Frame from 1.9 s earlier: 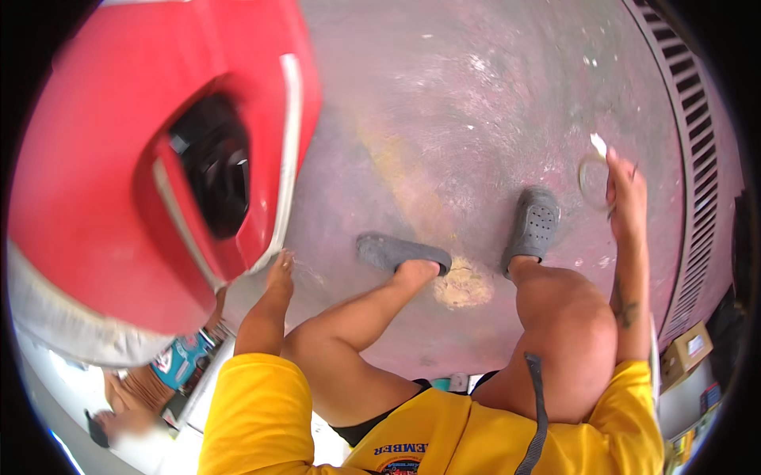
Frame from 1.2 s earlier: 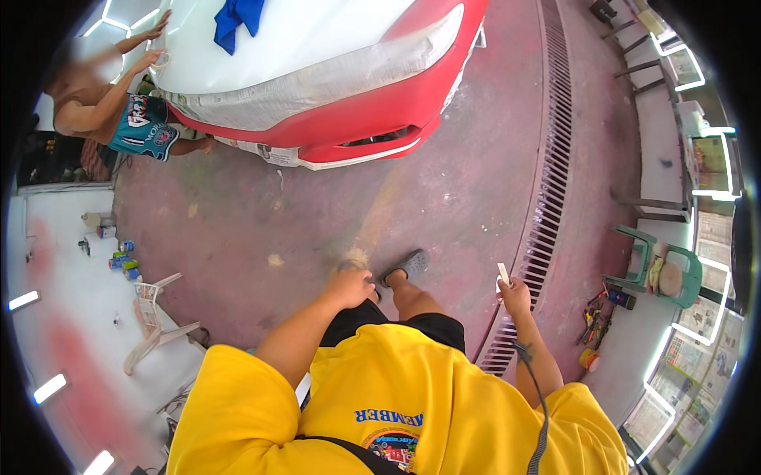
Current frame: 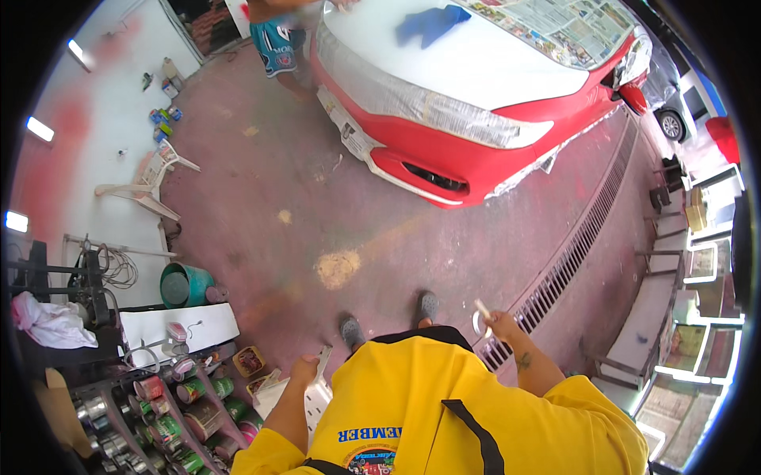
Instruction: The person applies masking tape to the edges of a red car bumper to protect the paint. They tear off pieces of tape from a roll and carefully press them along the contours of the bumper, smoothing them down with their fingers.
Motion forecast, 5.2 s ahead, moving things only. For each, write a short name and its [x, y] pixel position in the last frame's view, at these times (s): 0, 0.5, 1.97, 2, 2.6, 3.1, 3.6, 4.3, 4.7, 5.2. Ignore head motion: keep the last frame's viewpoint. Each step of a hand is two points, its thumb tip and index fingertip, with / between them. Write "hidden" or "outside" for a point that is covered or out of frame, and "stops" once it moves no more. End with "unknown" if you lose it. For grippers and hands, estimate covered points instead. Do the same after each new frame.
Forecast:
masking tape roll: [482, 318] [707, 200] [648, 252] [585, 261] [502, 313] [505, 329] [486, 351] [495, 323] [501, 332] [415, 357]
right hand: [485, 323]/[489, 320] [705, 197]/[705, 180] [571, 261]/[605, 241] [548, 270]/[577, 249] [507, 319]/[513, 319] [500, 340]/[511, 336] [486, 362]/[495, 359] [485, 334]/[492, 333] [498, 333]/[504, 335] [415, 356]/[419, 365]

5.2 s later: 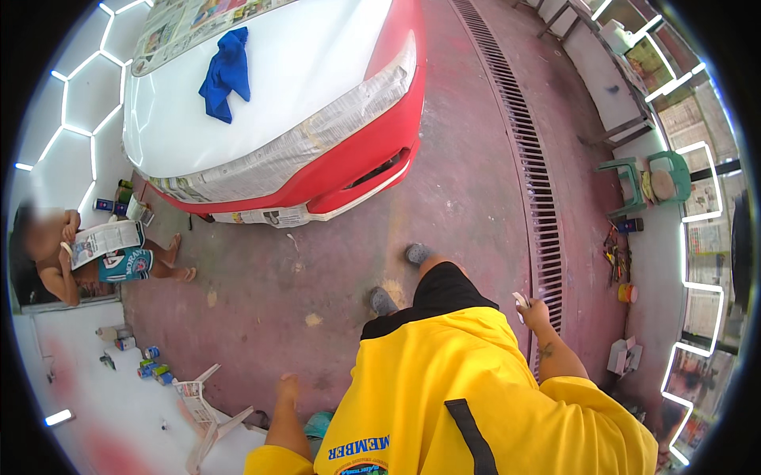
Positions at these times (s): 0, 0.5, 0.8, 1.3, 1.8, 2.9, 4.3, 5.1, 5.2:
masking tape roll: [521, 306] [487, 312] [482, 340] [493, 333] [466, 310] [428, 251] [476, 223] stops
metal utility knife: hidden hidden hidden hidden hidden [431, 269] [469, 237] stops
short masking tape strip: hidden hidden hidden hidden hidden hidden [423, 215] [435, 228] [434, 230]
left hand: [297, 371]/[300, 371] [298, 331]/[295, 325] [274, 342]/[271, 339] [348, 279]/[349, 272] [307, 253]/[308, 246] [419, 243]/[423, 238] [421, 226]/[417, 217] [418, 247]/[431, 235] [418, 247]/[430, 236]
right hand: [520, 307]/[528, 307] [487, 312]/[493, 317] [480, 338]/[484, 345] [489, 338]/[491, 345] [466, 326]/[474, 322] [421, 266]/[426, 260] [463, 229]/[469, 224] [439, 232]/[436, 234] [439, 233]/[436, 234]

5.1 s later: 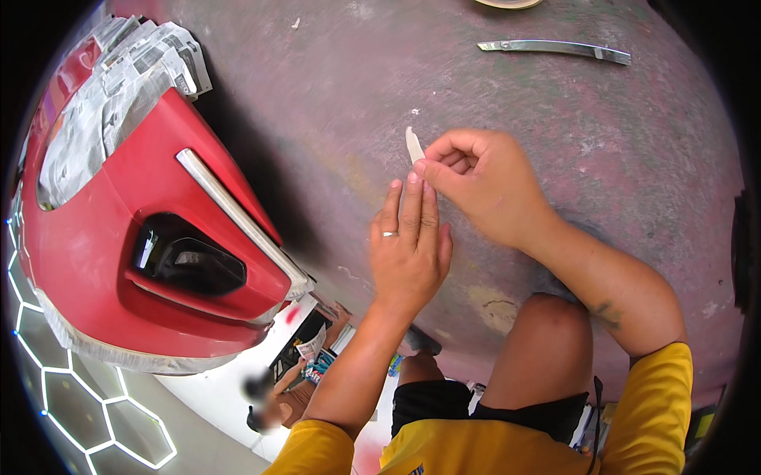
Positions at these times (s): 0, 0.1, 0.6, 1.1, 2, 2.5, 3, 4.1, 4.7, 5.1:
short masking tape strip: [414, 147] [420, 152] [367, 186] [293, 225] [274, 228] [203, 171] [209, 165] [194, 164] [192, 164] [195, 174]
left hand: [439, 228]/[424, 183] [440, 230]/[427, 185] [361, 234]/[347, 200] [308, 238]/[314, 231] [291, 250]/[298, 234] [252, 393]/[241, 375] [256, 385]/[248, 366] [251, 383]/[241, 365] [231, 361]/[213, 346] [186, 155]/[195, 141]
right hand: [422, 168]/[427, 172] [426, 167]/[430, 170] [380, 181]/[380, 181] [307, 225]/[309, 216] [287, 214]/[292, 209] [228, 161]/[234, 157] [229, 153]/[237, 150] [218, 156]/[221, 152] [217, 157]/[217, 144] [227, 177]/[230, 167]

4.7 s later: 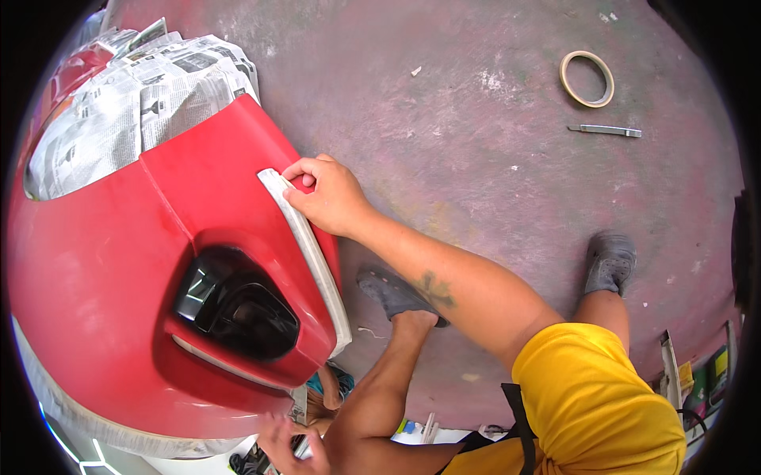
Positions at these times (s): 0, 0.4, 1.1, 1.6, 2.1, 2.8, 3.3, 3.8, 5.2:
metal utility knife: [605, 129] [605, 129] [605, 129] [605, 129] [605, 129] [605, 129] [605, 129] [385, 183] [309, 230]
short masking tape strip: [283, 186] [291, 196] [296, 206] [290, 200] stops
left hand: [313, 430]/[290, 416] [264, 176]/[276, 162] [270, 182]/[281, 183] [264, 197]/[283, 186] [255, 178]/[276, 161] [247, 211]/[267, 172] outside/[265, 452] [314, 465]/[275, 430] [302, 453]/[266, 421]
right hand: [297, 188]/[295, 174] [307, 213]/[310, 203] [305, 212]/[306, 205] [309, 244]/[313, 208] [422, 242]/[417, 212] [582, 116]/[598, 98] [593, 142]/[595, 120] [380, 208]/[379, 202] [322, 251]/[315, 242]

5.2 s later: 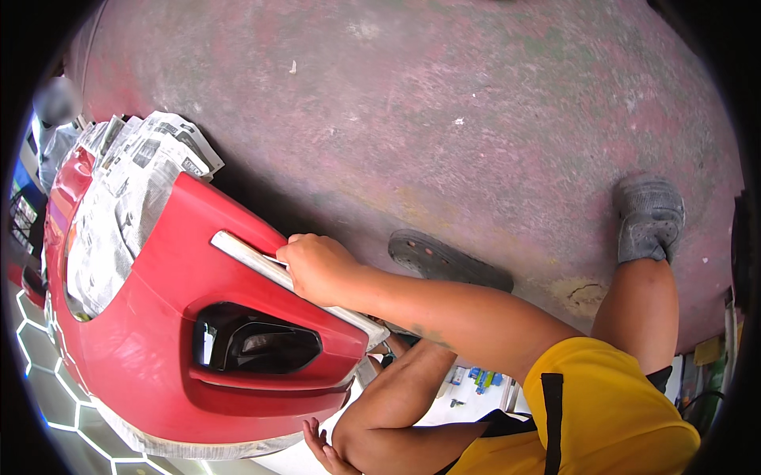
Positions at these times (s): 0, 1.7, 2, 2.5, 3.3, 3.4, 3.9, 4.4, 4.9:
masking tape roll: hidden outside [436, 306] [400, 405] [443, 391] [448, 392] [469, 402] [460, 421] [495, 341]
metal utility knife: [281, 262] [636, 34] stops
short masking tape strip: hidden hidden hidden hidden hidden hidden hidden [439, 408] [388, 369]
left hand: [326, 450]/[305, 422] [359, 459]/[335, 446] [395, 419]/[386, 413] [412, 421]/[388, 421] [437, 393]/[425, 387] [434, 390]/[432, 385] [452, 391]/[456, 387] [429, 396]/[426, 392] [381, 376]/[378, 375]
right hand: [300, 276]/[292, 270] [538, 14]/outside [459, 314]/[446, 298] [425, 411]/[406, 407] [448, 397]/[435, 387] [450, 402]/[438, 388] [467, 419]/[453, 404] [443, 420]/[417, 417] [497, 265]/[482, 243]

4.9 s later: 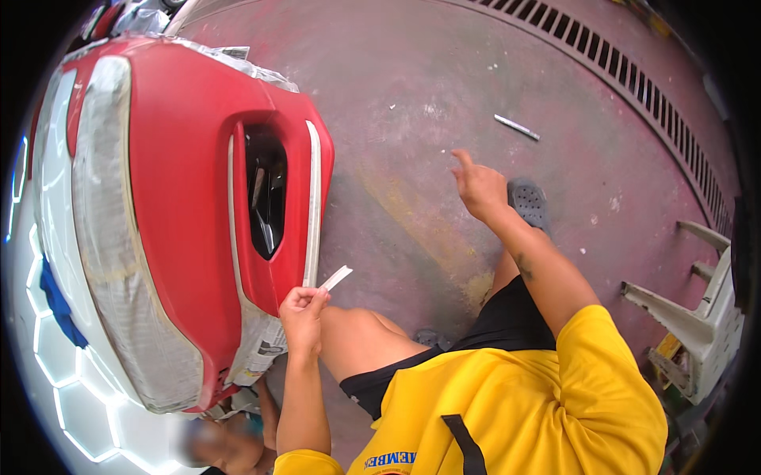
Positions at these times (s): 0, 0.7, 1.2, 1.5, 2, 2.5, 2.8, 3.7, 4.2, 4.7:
masking tape roll: [448, 223] [466, 186] stops
short masking tape strip: [335, 279] [379, 224] [373, 228] [363, 210] [327, 181] [340, 189] [326, 171] [315, 168] [315, 168] [313, 176]
left hand: [324, 287]/[319, 288] [385, 272]/[377, 242] [377, 275]/[372, 246] [364, 279]/[359, 243] [95, 324]/[75, 320] [119, 205]/[90, 192] [99, 199]/[71, 193] stops
right hand: [454, 174]/[451, 156] [384, 215]/[384, 221] [375, 226]/[377, 228] [366, 206]/[366, 208] [330, 178]/[331, 182] [345, 186]/[346, 190] [332, 174]/[333, 178] [319, 170]/[324, 173] [317, 170]/[323, 173] [313, 180]/[316, 178]

